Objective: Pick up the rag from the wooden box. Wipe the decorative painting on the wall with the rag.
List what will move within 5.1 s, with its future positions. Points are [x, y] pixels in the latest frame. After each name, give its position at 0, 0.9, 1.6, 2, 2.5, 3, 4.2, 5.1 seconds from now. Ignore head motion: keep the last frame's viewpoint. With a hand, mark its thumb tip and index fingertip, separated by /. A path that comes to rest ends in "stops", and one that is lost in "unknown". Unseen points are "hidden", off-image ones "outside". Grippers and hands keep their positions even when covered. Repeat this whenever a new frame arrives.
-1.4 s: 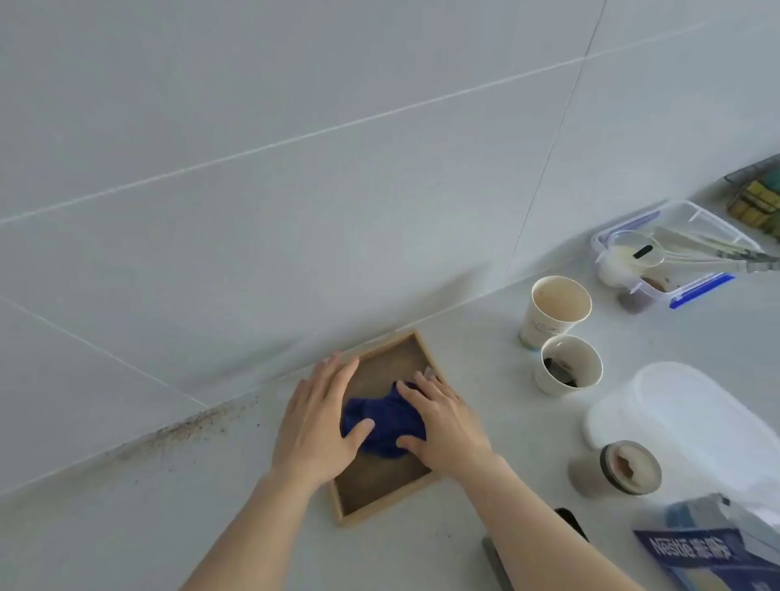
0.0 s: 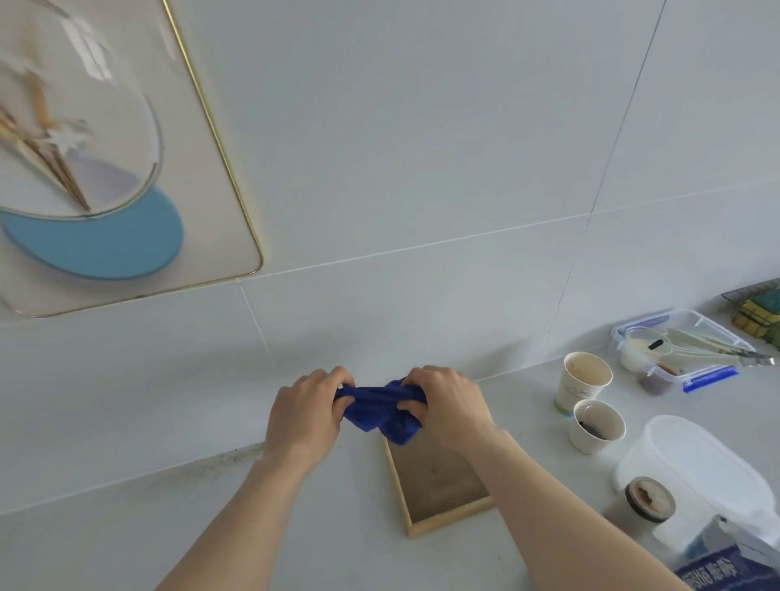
dark blue rag: [383, 409] [152, 407] [89, 271] outside outside [175, 40] outside [125, 9]
left hand: [346, 389]/[349, 388] [78, 372]/[88, 371] [74, 222]/[60, 189] [27, 111]/outside [75, 99]/[8, 11] [69, 91]/[4, 5] [87, 97]/[11, 12] [90, 95]/[4, 7]
right hand: [410, 399]/[408, 393] [174, 369]/[182, 363] [71, 201]/[78, 232] outside outside [169, 61]/[130, 2] outside [140, 33]/[80, 1]

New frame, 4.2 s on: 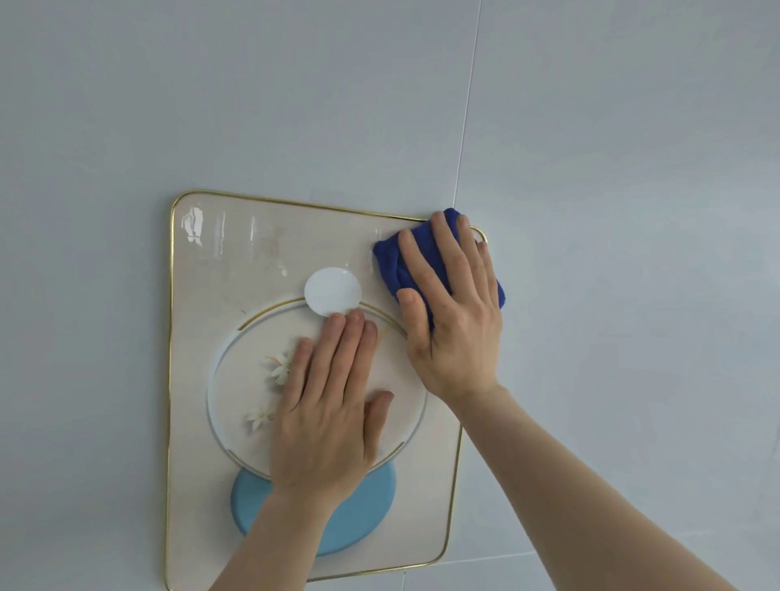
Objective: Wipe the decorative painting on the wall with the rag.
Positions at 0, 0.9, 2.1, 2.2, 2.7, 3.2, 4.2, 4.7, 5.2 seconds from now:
dark blue rag: [433, 266] [444, 333] [369, 324] [320, 273] [264, 265] [264, 309] [407, 411] outside outside
left hand: [378, 385]/[359, 323] [379, 382]/[358, 321] [256, 348]/[175, 249] [254, 360]/[164, 244] [257, 390]/[168, 263] [254, 389]/[174, 263] [252, 394]/[177, 265] [277, 476]/[237, 378] outside
right hand: [413, 277]/[413, 237] [442, 347]/[415, 325] [358, 280]/[354, 245] [311, 237]/[312, 195] [240, 268]/[232, 236] [245, 327]/[216, 303] [429, 417]/[392, 407] outside outside

